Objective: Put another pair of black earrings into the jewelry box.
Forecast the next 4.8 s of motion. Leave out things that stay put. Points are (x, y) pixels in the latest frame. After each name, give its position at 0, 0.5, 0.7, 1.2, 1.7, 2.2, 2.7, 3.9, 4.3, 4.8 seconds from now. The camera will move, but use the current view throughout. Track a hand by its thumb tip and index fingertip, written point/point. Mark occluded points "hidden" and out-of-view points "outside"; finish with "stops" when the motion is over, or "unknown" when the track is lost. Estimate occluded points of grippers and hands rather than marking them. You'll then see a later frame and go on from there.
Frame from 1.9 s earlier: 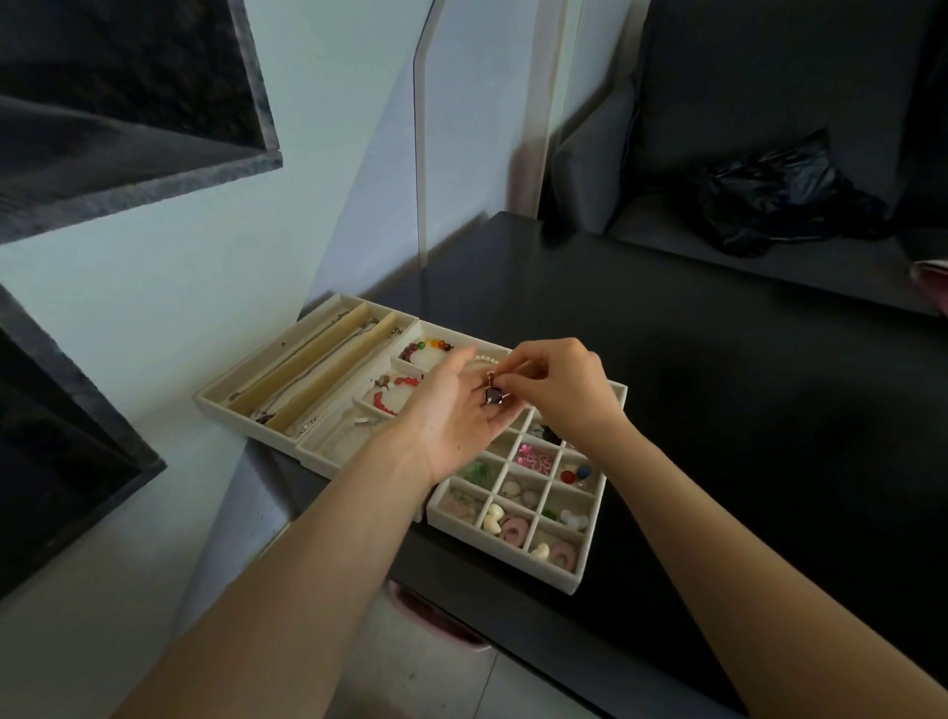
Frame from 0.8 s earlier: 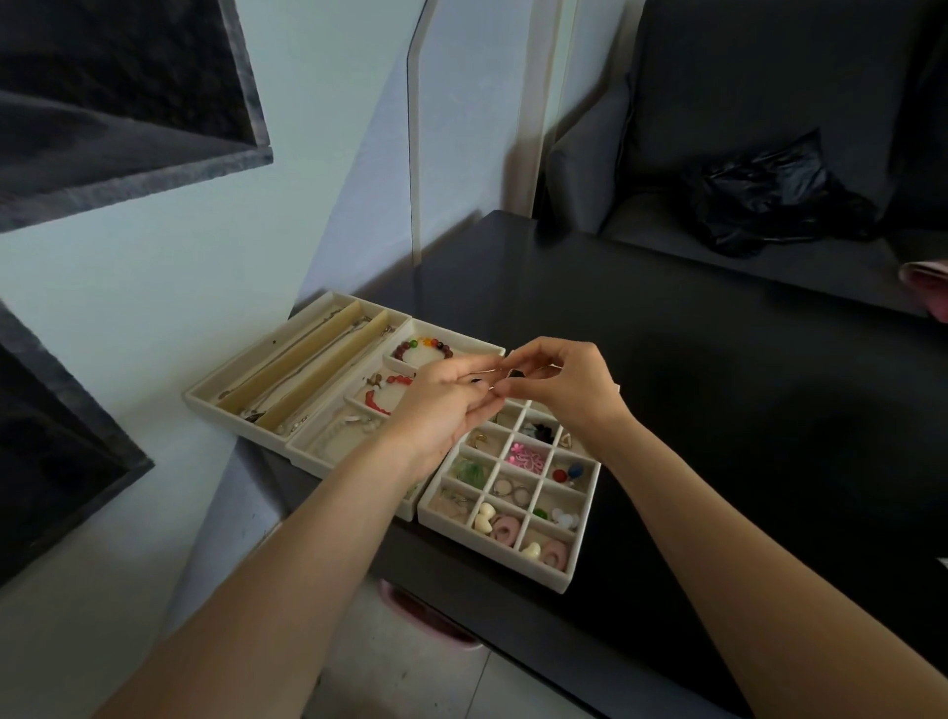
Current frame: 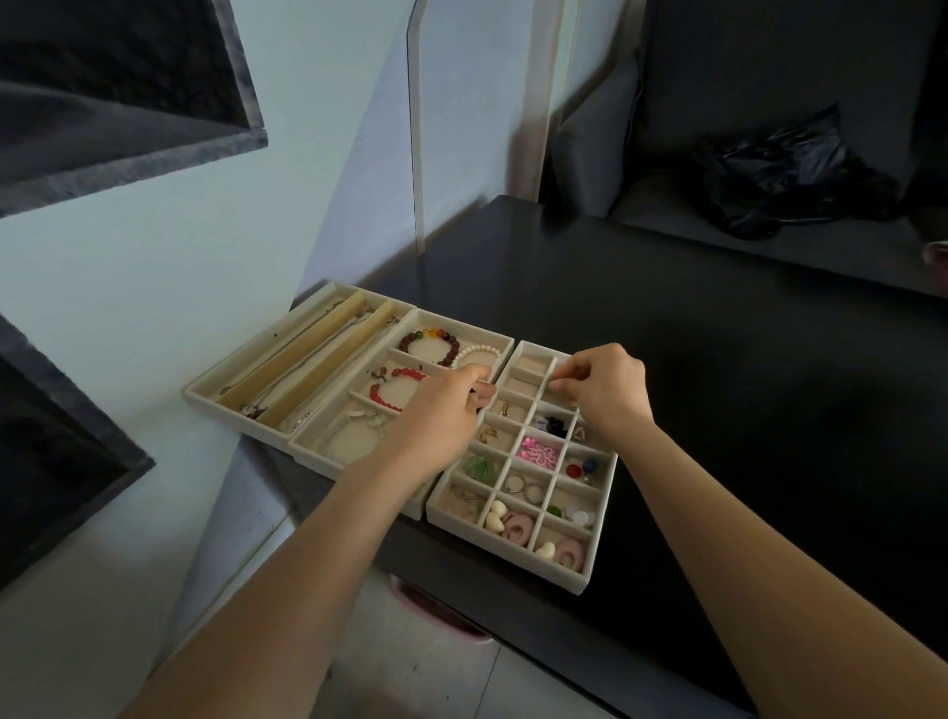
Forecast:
black round earring: (472, 391) (476, 395) (477, 394) (477, 391) (504, 371) (547, 364) (562, 386) hidden hidden hidden
left hand: (471, 396)/(486, 360) (475, 399)/(492, 360) (478, 398)/(493, 359) (479, 388)/(495, 355) (501, 373)/(512, 320) (472, 378)/(496, 333) (478, 417)/(505, 368) (488, 419)/(507, 378) (488, 422)/(507, 386) (477, 416)/(507, 369)
right hand: (558, 376)/(551, 374) (557, 387)/(548, 385) (554, 384)/(547, 382) (552, 377)/(554, 373) (510, 364)/(506, 356) (549, 359)/(532, 355) (566, 381)/(561, 379) (568, 386)/(572, 368) (568, 389)/(564, 377) (564, 392)/(561, 378)

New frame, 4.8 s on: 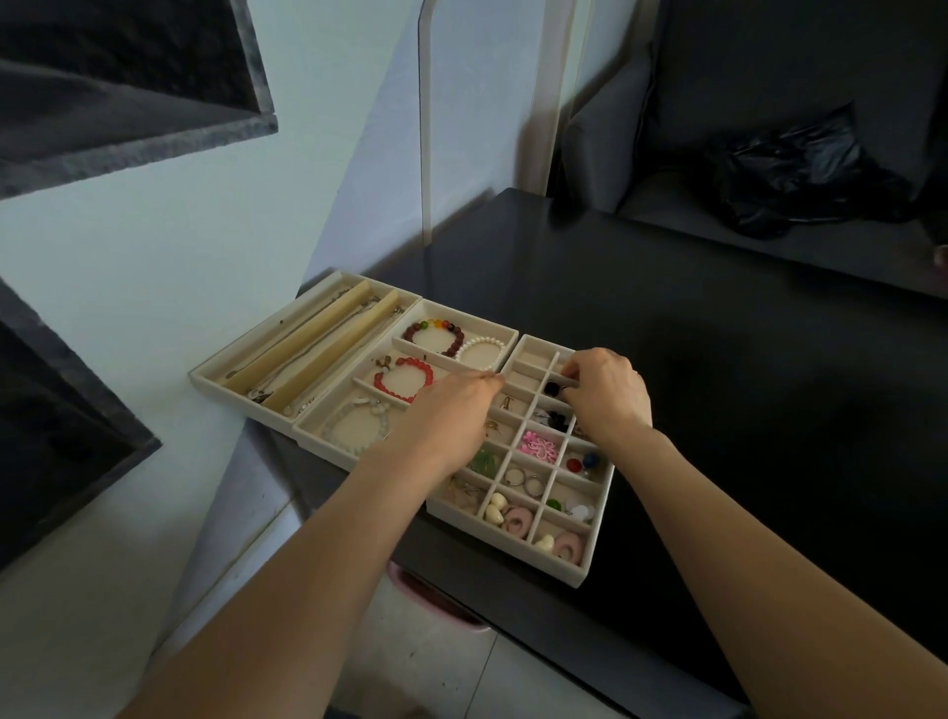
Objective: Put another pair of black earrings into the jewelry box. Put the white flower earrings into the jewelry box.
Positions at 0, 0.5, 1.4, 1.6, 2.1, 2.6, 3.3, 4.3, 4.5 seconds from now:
silver triangle earring: hidden hidden hidden hidden hidden (839, 439) (472, 337) (452, 334) (459, 339)
small gold earring: hidden hidden hidden hidden outside (913, 490) (562, 369) (502, 345) (490, 351)
left hand: (480, 405)/(510, 360) (540, 390)/(549, 364) outside outside (927, 503)/(939, 499) (859, 432)/(861, 422) (483, 323)/(490, 319) (464, 326)/(469, 319) (467, 328)/(476, 325)
right hand: (567, 384)/(565, 371) (624, 375)/(620, 370) outside outside outside (910, 489)/(888, 467) (572, 369)/(554, 362) (501, 355)/(499, 350) (500, 355)/(485, 346)

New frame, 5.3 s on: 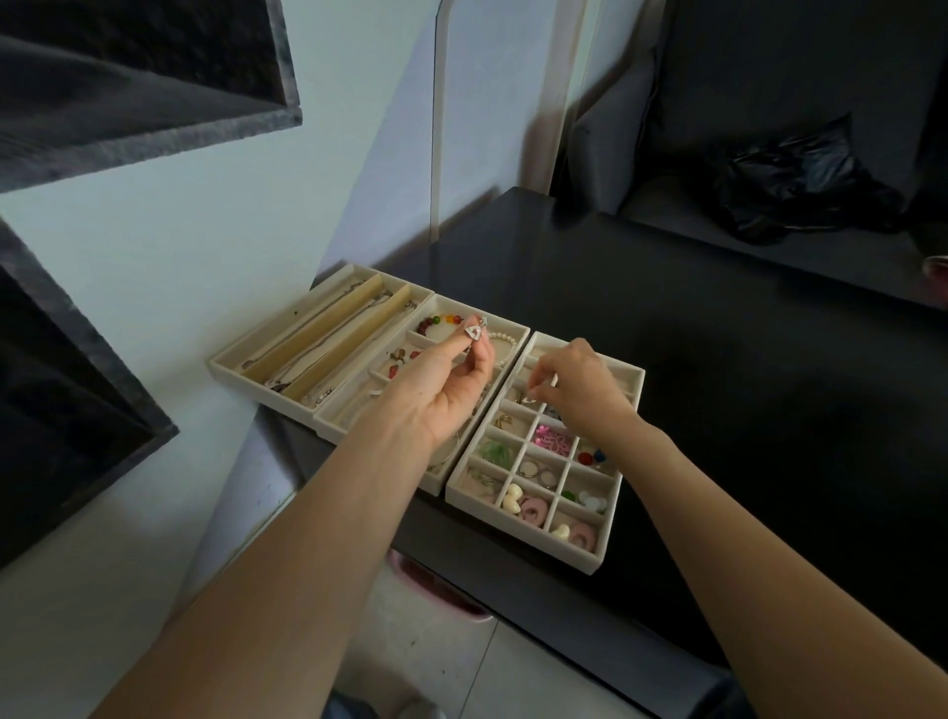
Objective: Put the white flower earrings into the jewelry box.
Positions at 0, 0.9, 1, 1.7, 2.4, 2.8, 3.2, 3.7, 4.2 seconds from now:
silver triangle earring: (472, 332) (474, 331) (475, 330) (479, 330) (484, 328) (482, 328) (482, 327) (503, 343) (522, 345)
small gold earring: (551, 381) (527, 398) stops
left hand: (482, 322)/(487, 318) (484, 322)/(486, 318) (484, 321)/(487, 318) (485, 319)/(490, 319) (492, 319)/(496, 315) (492, 318)/(496, 315) (490, 317)/(493, 315) (506, 331)/(509, 331) (516, 336)/(514, 325)
right hand: (530, 386)/(528, 385) (532, 387)/(530, 387) (539, 377)/(532, 380) (541, 382)/(532, 393) (547, 387)/(542, 393) (539, 378)/(533, 389) (540, 387)/(538, 402) (533, 335)/(521, 339) (527, 353)/(526, 350)

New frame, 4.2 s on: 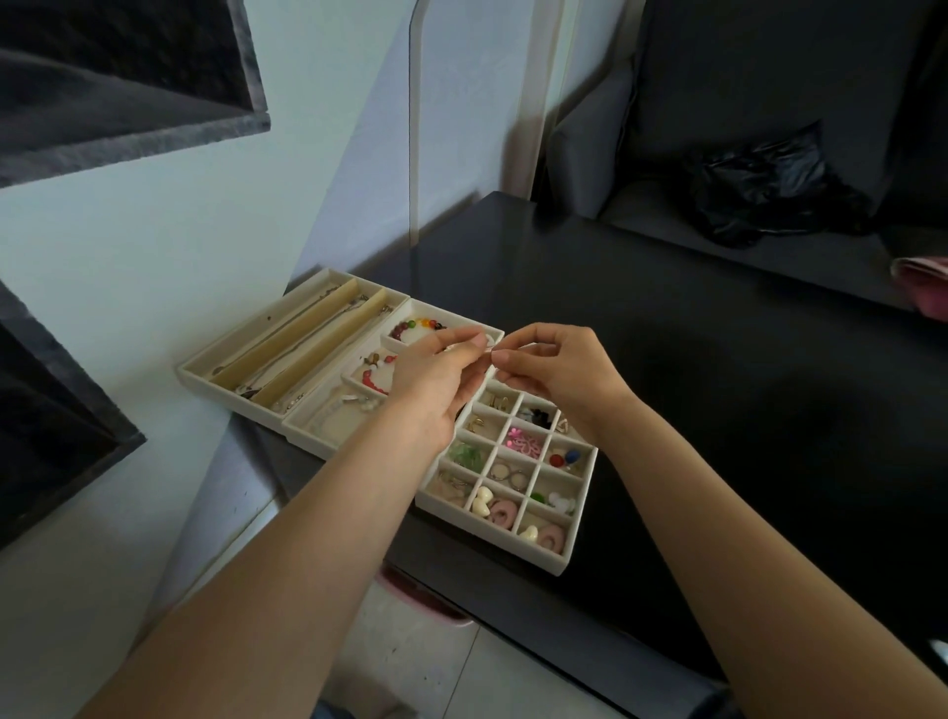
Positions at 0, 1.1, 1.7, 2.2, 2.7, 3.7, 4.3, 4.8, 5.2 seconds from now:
silver triangle earring: (490, 348) (578, 425) stops
left hand: (484, 339)/(482, 328) (523, 357)/(521, 348) (523, 356)/(520, 347) (522, 357)/(522, 346) (525, 357)/(522, 346) (531, 360)/(528, 349) (554, 382)/(543, 371) (528, 406)/(564, 384) (507, 424)/(570, 404)
right hand: (494, 356)/(494, 353) (576, 421)/(580, 416) (587, 404)/(588, 403) (588, 412)/(586, 400) (588, 420)/(587, 413) (582, 411)/(584, 412) (554, 383)/(548, 369) (580, 404)/(583, 400) (571, 415)/(573, 413)

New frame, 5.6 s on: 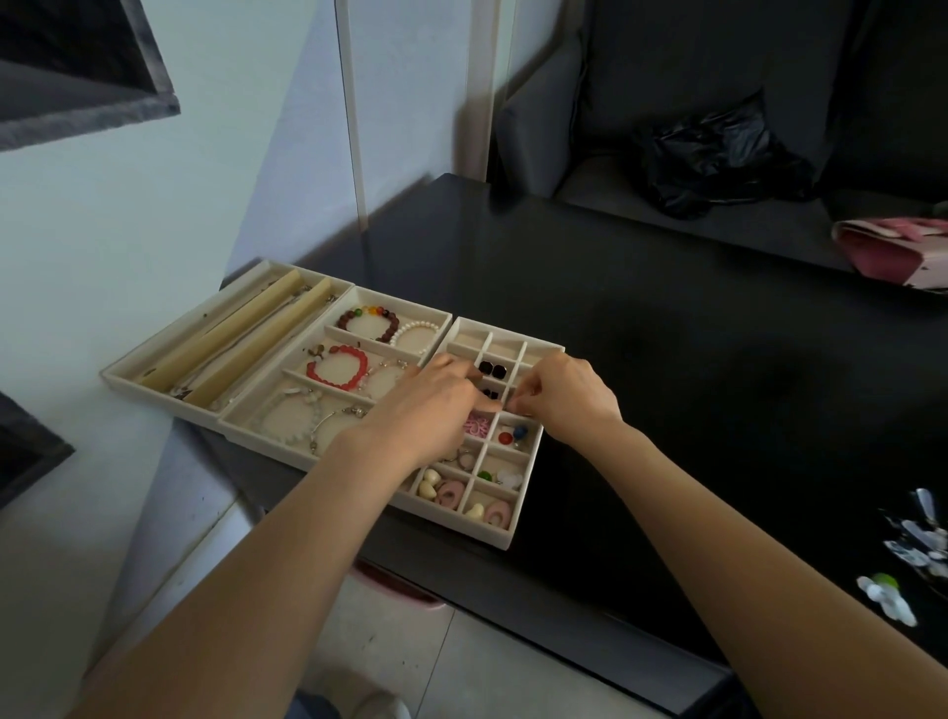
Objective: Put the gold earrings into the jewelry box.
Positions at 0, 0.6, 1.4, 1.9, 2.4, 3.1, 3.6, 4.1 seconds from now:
gold hoop earring: hidden hidden (813, 593) (807, 572) (685, 497) (492, 378) (425, 377) (423, 403)
white flower earring with green bead: (887, 597) (887, 597) (904, 611) (913, 620) hidden hidden hidden hidden
left hand: (456, 408)/(510, 382) (457, 406)/(512, 386) (685, 451)/(723, 435) (803, 588)/(821, 560) (774, 480)/(784, 483) (503, 392)/(511, 376) (425, 384)/(424, 347) (373, 396)/(404, 363)
right hand: (512, 399)/(515, 398) (516, 405)/(507, 415) (811, 489)/(785, 449) (880, 602)/(852, 550) (808, 567)/(775, 541) (497, 374)/(487, 380) (431, 372)/(427, 367) (423, 386)/(427, 393)

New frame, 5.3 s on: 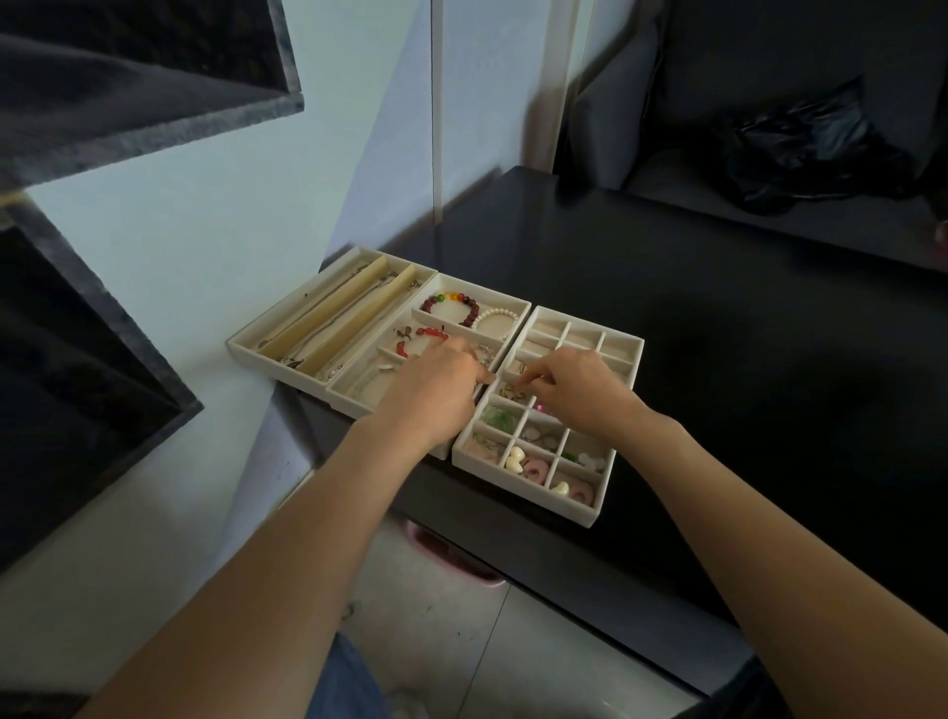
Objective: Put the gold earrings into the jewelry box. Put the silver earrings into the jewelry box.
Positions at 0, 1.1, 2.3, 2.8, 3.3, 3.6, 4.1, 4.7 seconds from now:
gold hoop earring: (512, 391) hidden hidden hidden hidden hidden hidden (540, 398)
white flower earring with green bead: hidden (608, 374) (601, 433) (593, 453) (588, 453) (587, 453) (583, 451) (578, 450)
left hand: (460, 385)/(497, 362) (612, 377)/(602, 381) (586, 430)/(586, 426) (588, 433)/(580, 423) (562, 418)/(588, 424) (548, 424)/(588, 431) (709, 401)/(718, 382) outside
right hand: (529, 374)/(514, 382) (580, 403)/(570, 367) (593, 438)/(585, 420) (604, 429)/(589, 428) (608, 439)/(582, 433) (615, 444)/(580, 430) (797, 456)/(776, 406) outside

